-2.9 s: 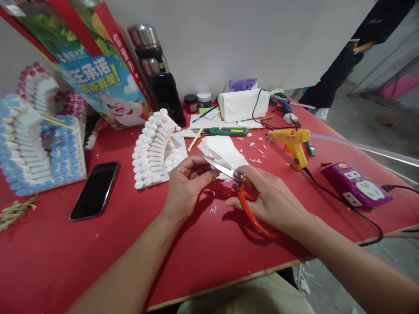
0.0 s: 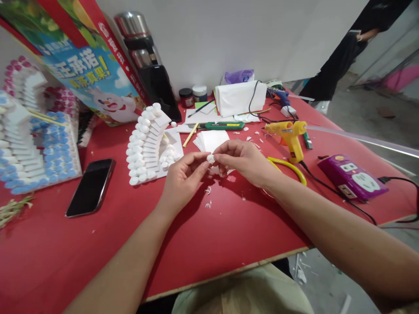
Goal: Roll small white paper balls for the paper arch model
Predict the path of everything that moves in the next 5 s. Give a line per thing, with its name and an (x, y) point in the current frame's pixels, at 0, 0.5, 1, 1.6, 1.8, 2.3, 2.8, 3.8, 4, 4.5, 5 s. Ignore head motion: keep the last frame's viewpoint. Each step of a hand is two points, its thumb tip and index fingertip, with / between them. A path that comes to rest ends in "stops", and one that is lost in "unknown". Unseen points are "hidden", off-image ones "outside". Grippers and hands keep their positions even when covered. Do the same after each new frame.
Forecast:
small white paper ball: (211, 159) (209, 163) (209, 159) (208, 162) (209, 163) (212, 169) (207, 167) (210, 164) (211, 163) (207, 162) (208, 161)
left hand: (214, 164)/(213, 157) (211, 162)/(210, 162) (214, 163)/(213, 154) (206, 164)/(209, 168) (206, 164)/(211, 167) (212, 169)/(212, 175) (206, 167)/(210, 166) (215, 166)/(214, 161) (212, 166)/(210, 160) (207, 163)/(209, 158) (211, 164)/(211, 157)
right hand: (210, 159)/(215, 159) (207, 169)/(214, 161) (211, 161)/(215, 157) (212, 163)/(207, 159) (208, 170)/(206, 163) (209, 177)/(211, 172) (210, 177)/(205, 164) (213, 162)/(218, 164) (216, 154)/(224, 163) (217, 153)/(221, 160) (209, 164)/(217, 161)

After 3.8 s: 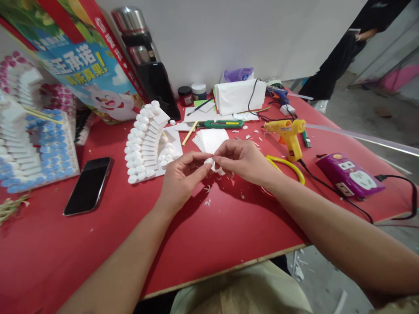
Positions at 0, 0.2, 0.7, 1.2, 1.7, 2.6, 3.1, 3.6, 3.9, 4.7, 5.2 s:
scissors with red and yellow handles: (275, 164) (275, 164) (275, 164) (275, 164) (275, 164) (275, 164) (263, 164) (275, 162) (251, 179) (245, 181) (249, 180)
left hand: (214, 164)/(212, 159) (211, 164)/(209, 158) (206, 161)/(208, 156) (209, 162)/(210, 155) (210, 163)/(211, 156) (204, 162)/(204, 153) (207, 164)/(207, 152) (209, 165)/(208, 156) (213, 169)/(209, 159) (213, 169)/(212, 162) (214, 168)/(213, 166)
right hand: (212, 160)/(217, 162) (214, 152)/(223, 161) (215, 151)/(220, 158) (208, 162)/(216, 159) (211, 160)/(217, 162) (224, 152)/(226, 152) (276, 181)/(268, 163) (264, 188)/(267, 156) (241, 205)/(245, 173) (236, 205)/(241, 174) (247, 194)/(244, 172)

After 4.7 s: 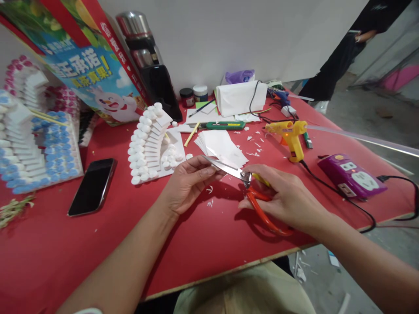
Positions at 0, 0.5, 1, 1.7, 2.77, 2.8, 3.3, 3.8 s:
scissors with red and yellow handles: (249, 181) (252, 181) (259, 179) (255, 182) (257, 185) (257, 185) (278, 174) (252, 156)
left hand: (216, 170)/(215, 163) (217, 169)/(216, 167) (219, 172)/(215, 162) (220, 174)/(215, 165) (220, 174)/(214, 167) (220, 175)/(215, 166) (224, 178)/(222, 166) (219, 169)/(214, 167)
right hand: (239, 206)/(244, 175) (250, 194)/(246, 173) (253, 198)/(253, 171) (248, 202)/(248, 174) (254, 198)/(251, 177) (253, 198)/(251, 177) (277, 179)/(284, 176) (265, 178)/(265, 184)

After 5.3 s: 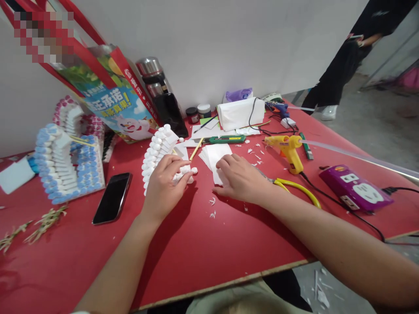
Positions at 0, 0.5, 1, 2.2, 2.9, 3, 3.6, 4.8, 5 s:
small white paper ball: (190, 180) (183, 188) (183, 188) hidden hidden hidden hidden hidden hidden
white tissue paper sheet: (218, 159) (220, 162) (257, 131) (226, 185) (221, 191) (219, 189) (221, 180) (223, 185) (223, 188)
left hand: (190, 170)/(192, 164) (179, 170)/(183, 166) (247, 223)/(247, 219) (207, 172)/(210, 171) (209, 178)/(211, 180) (209, 177)/(210, 178) (206, 172)/(205, 170) (189, 162)/(209, 167) (197, 163)/(213, 173)
right hand: (216, 189)/(220, 172) (227, 168)/(228, 178) (261, 121)/(271, 124) (218, 181)/(223, 177) (225, 154)/(231, 159) (224, 153)/(234, 160) (216, 169)/(225, 173) (224, 163)/(219, 166) (222, 167)/(217, 171)

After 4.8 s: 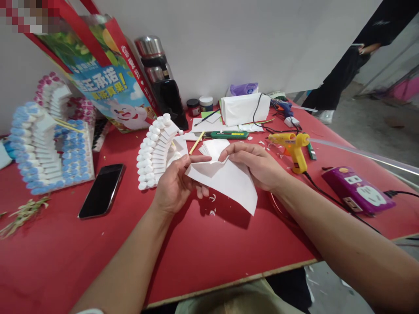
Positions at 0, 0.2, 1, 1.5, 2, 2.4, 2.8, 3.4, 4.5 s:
white tissue paper sheet: (226, 181) (226, 184) (229, 182) (232, 181) (234, 186) (233, 181) (235, 181) (227, 180) (248, 197)
left hand: (191, 154)/(211, 161) (200, 155)/(215, 168) (210, 171)/(215, 165) (203, 169)/(211, 168) (216, 180)/(219, 174) (210, 171)/(215, 166) (207, 169)/(211, 166) (210, 174)/(215, 171) (215, 180)/(220, 180)
right hand: (229, 157)/(223, 160) (226, 161)/(221, 166) (222, 169)/(221, 165) (231, 166)/(229, 165) (225, 174)/(222, 171) (228, 170)/(219, 166) (226, 170)/(222, 165) (210, 182)/(204, 190) (219, 173)/(231, 180)

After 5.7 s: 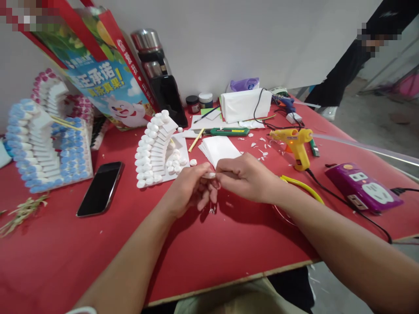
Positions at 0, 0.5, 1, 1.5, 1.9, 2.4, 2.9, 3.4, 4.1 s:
white tissue paper sheet: (212, 175) (222, 173) (242, 197) (236, 201) (231, 198) (228, 194) (236, 187) (213, 167) (234, 190)
left hand: (210, 164)/(214, 189) (213, 171)/(209, 185) (210, 170)/(209, 183) (209, 177)/(216, 165) (215, 169)/(223, 166) (210, 165)/(215, 168) (212, 166)/(217, 171) (213, 168)/(214, 171) (213, 168)/(219, 170)
right hand: (220, 178)/(225, 185) (218, 174)/(221, 175) (216, 171)/(220, 175) (213, 170)/(221, 174) (215, 168)/(218, 173) (215, 154)/(217, 170) (214, 162)/(221, 169) (217, 173)/(221, 177) (215, 165)/(222, 167)

